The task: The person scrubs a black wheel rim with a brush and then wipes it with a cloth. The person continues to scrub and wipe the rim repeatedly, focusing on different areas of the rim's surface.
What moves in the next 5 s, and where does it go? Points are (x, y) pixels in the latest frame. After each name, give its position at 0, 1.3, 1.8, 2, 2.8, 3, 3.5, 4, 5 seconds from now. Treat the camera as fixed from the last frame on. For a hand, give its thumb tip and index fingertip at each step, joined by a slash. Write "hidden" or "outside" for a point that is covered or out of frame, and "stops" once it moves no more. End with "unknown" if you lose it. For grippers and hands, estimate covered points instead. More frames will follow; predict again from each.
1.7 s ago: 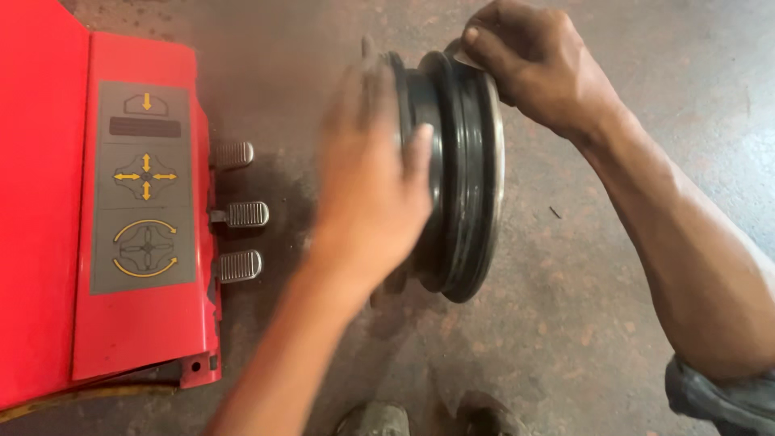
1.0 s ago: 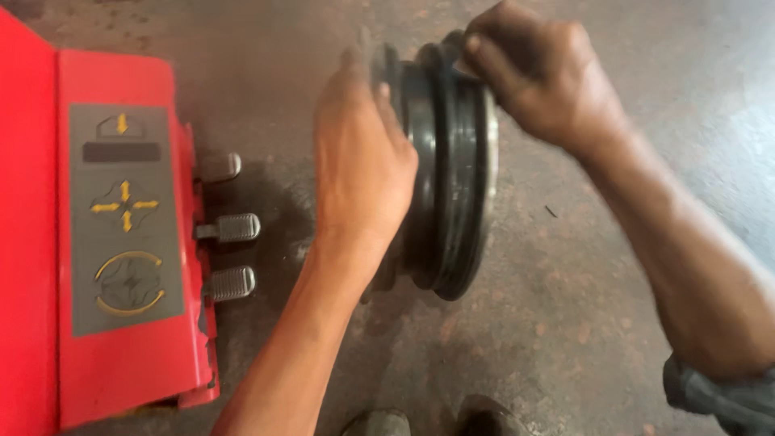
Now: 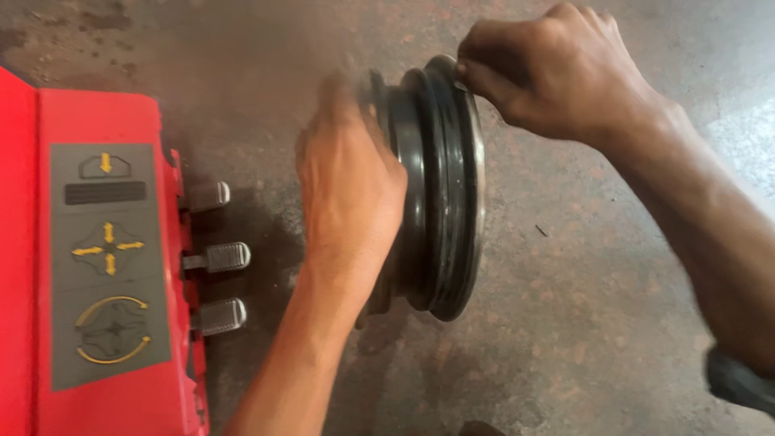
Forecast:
black steel wheel rim: (412, 191) (418, 177) (406, 156) (404, 171) (423, 185) (429, 197) (419, 171) (424, 190) (426, 173)
small piece of abrasive cloth: (460, 82) (458, 98) (430, 97) (437, 103) (448, 84) (450, 79) (452, 94) (453, 109) hidden
left hand: (364, 110)/(351, 83) (372, 77)/(368, 64) (381, 153)/(335, 98) (380, 191)/(328, 130) (378, 124)/(327, 63) (387, 138)/(335, 72) (378, 79)/(344, 42) (397, 221)/(345, 166) (382, 82)/(347, 51)
right hand: (465, 83)/(472, 85) (467, 122)/(479, 137) (432, 77)/(429, 72) (438, 81)/(442, 72) (480, 184)/(485, 177) (455, 71)/(462, 74) (472, 162)/(485, 159) (468, 86)/(472, 83) (474, 174)/(485, 177)

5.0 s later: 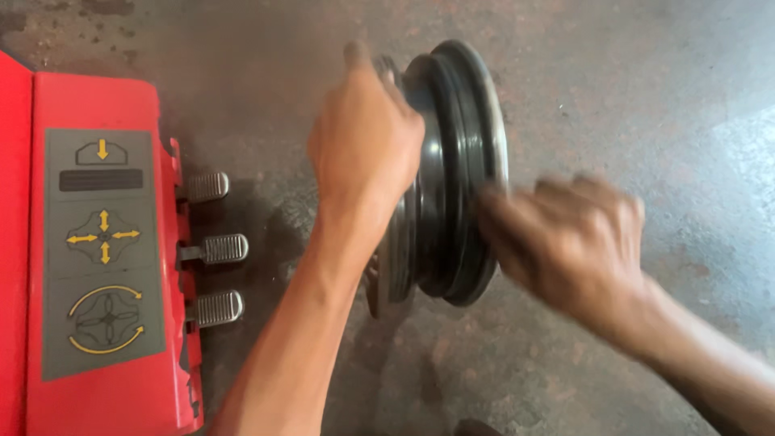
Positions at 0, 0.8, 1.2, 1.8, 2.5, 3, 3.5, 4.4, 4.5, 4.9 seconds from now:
black steel wheel rim: (431, 176) (430, 224) (429, 220) (426, 199) (417, 185) (413, 179) (417, 172) (414, 191) (412, 193) (420, 183)
small piece of abrasive cloth: hidden (395, 179) (376, 78) (359, 135) (363, 133) (354, 80) (358, 109) (344, 118) (339, 109) (355, 149)
left hand: (391, 83)/(358, 51) (365, 172)/(359, 128) (361, 175)/(359, 131) (395, 242)/(384, 232) (400, 208)/(385, 204) (396, 199)/(380, 195) (392, 202)/(377, 197) (393, 220)/(380, 223) (390, 213)/(376, 213) (387, 195)/(371, 184)
right hand: (480, 178)/(491, 182) (411, 192)/(424, 192) (398, 90)/(400, 81) (395, 187)/(368, 144) (427, 190)/(374, 140) (424, 122)/(371, 80) (404, 144)/(362, 107) (433, 171)/(351, 148) (427, 186)/(348, 169) (405, 177)/(342, 136)

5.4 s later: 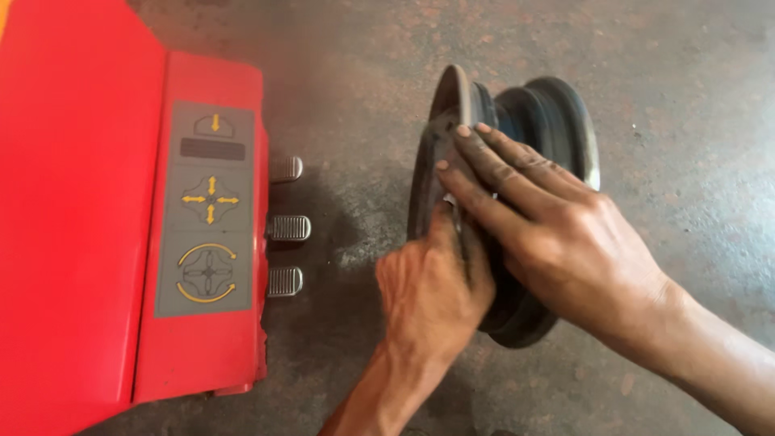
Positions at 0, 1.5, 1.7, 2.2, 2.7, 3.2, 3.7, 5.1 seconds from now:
black steel wheel rim: (504, 206) (516, 175) (511, 178) (502, 192) (504, 207) (511, 193) (513, 188) (512, 194)
small piece of abrasive cloth: (451, 155) (467, 112) (458, 107) (453, 100) (449, 93) (466, 137) (448, 60) (455, 76)
left hand: (470, 222)/(455, 222) (479, 180)/(465, 177) (479, 184)/(465, 175) (472, 232)/(457, 237) (479, 215)/(456, 208) (482, 184)/(464, 180) (477, 226)/(457, 214) (477, 191)/(466, 183)
right hand: (505, 177)/(447, 145) (503, 139)/(463, 94) (498, 138)/(461, 91) (500, 123)/(449, 94) (499, 146)/(448, 112) (516, 166)/(459, 131) (499, 77)/(446, 46) (501, 138)/(472, 98)

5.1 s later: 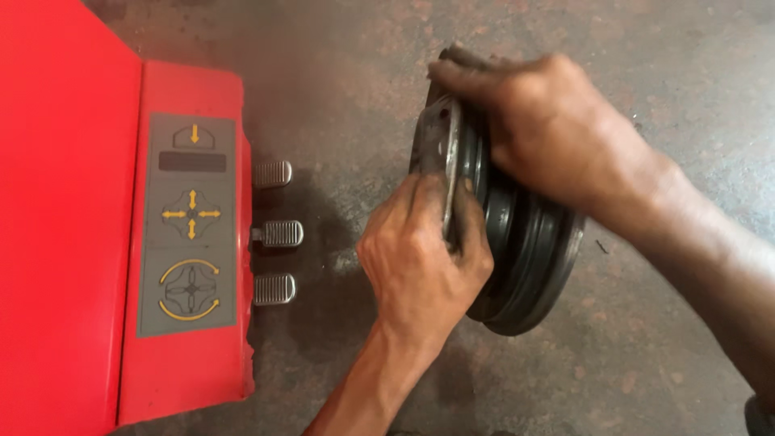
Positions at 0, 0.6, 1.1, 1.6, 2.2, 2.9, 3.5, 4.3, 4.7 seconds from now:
black steel wheel rim: (499, 196) (503, 185) (501, 207) (504, 209) (496, 197) (496, 205) (507, 227) (504, 209) (502, 186)
small piece of abrasive cloth: (437, 68) (437, 46) hidden hidden hidden (434, 63) (442, 92) (454, 135) (439, 42)
left hand: (461, 193)/(450, 185) (462, 201)/(449, 193) (462, 243)/(448, 245) (462, 261)/(445, 248) (464, 235)/(440, 214) (467, 251)/(448, 241) (477, 238)/(453, 221) (470, 207)/(454, 191) (463, 261)/(441, 250)
right hand: (488, 134)/(457, 91) (485, 81)/(446, 39) (491, 153)/(458, 94) (491, 167)/(460, 89) (488, 163)/(447, 100) (473, 81)/(435, 45) (487, 184)/(439, 149) (501, 147)/(449, 108) (493, 82)/(446, 47)

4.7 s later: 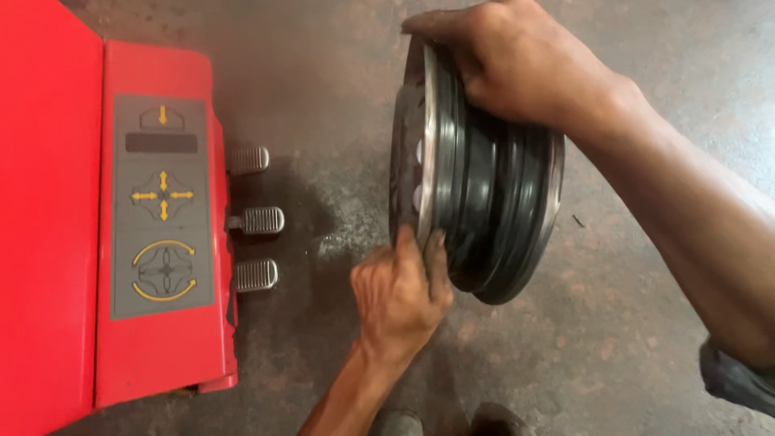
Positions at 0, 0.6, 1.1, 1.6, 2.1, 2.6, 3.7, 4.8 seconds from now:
black steel wheel rim: (476, 167) (478, 182) (481, 186) (479, 176) (482, 204) (477, 197) (480, 176) (474, 160)
small piece of abrasive cloth: (409, 29) (404, 54) (412, 102) (413, 39) (410, 84) hidden (433, 115) (407, 22)
left hand: (442, 240)/(422, 232) (448, 217)/(433, 219) (446, 237)/(428, 231) (449, 229)/(430, 228) (458, 233)/(451, 241) (455, 201)/(438, 196) (463, 190)/(436, 167) (445, 219)/(430, 223)
right hand: (462, 66)/(416, 34) (472, 162)/(405, 125) (476, 115)/(411, 79) (459, 52)/(409, 27) (489, 179)/(423, 147) (456, 128)/(417, 89) (438, 106)/(426, 75) (413, 22)/(430, 63)

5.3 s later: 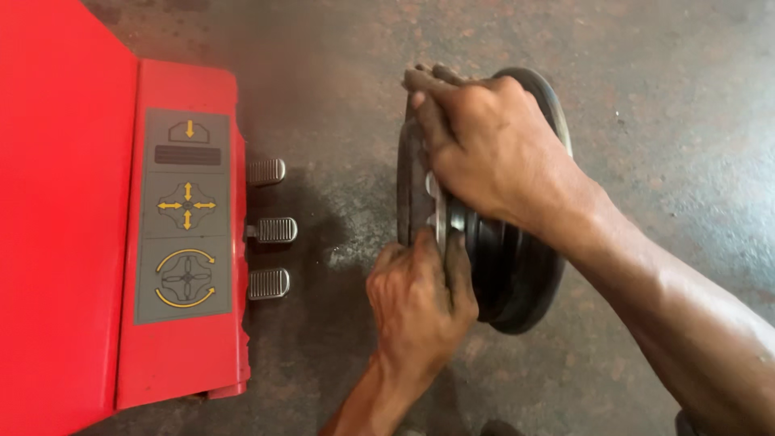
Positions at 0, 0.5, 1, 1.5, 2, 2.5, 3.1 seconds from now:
black steel wheel rim: (484, 199) (487, 188) (486, 199) (478, 160) (479, 167) (489, 183) (488, 210)
small piece of abrasive cloth: (412, 80) (413, 44) (408, 75) (409, 44) (432, 158) (434, 145) (417, 81)
left hand: (460, 245)/(447, 235) (458, 252)/(443, 254) (517, 258)/(455, 253) (489, 251)/(453, 256) (473, 227)/(452, 242) (468, 254)/(446, 258) (487, 284)/(451, 285)
right hand: (426, 187)/(419, 130) (425, 37)/(416, 41) (431, 86)/(432, 73) (423, 76)/(430, 79) (432, 194)/(424, 138) (443, 172)/(434, 115) (445, 110)/(444, 76)

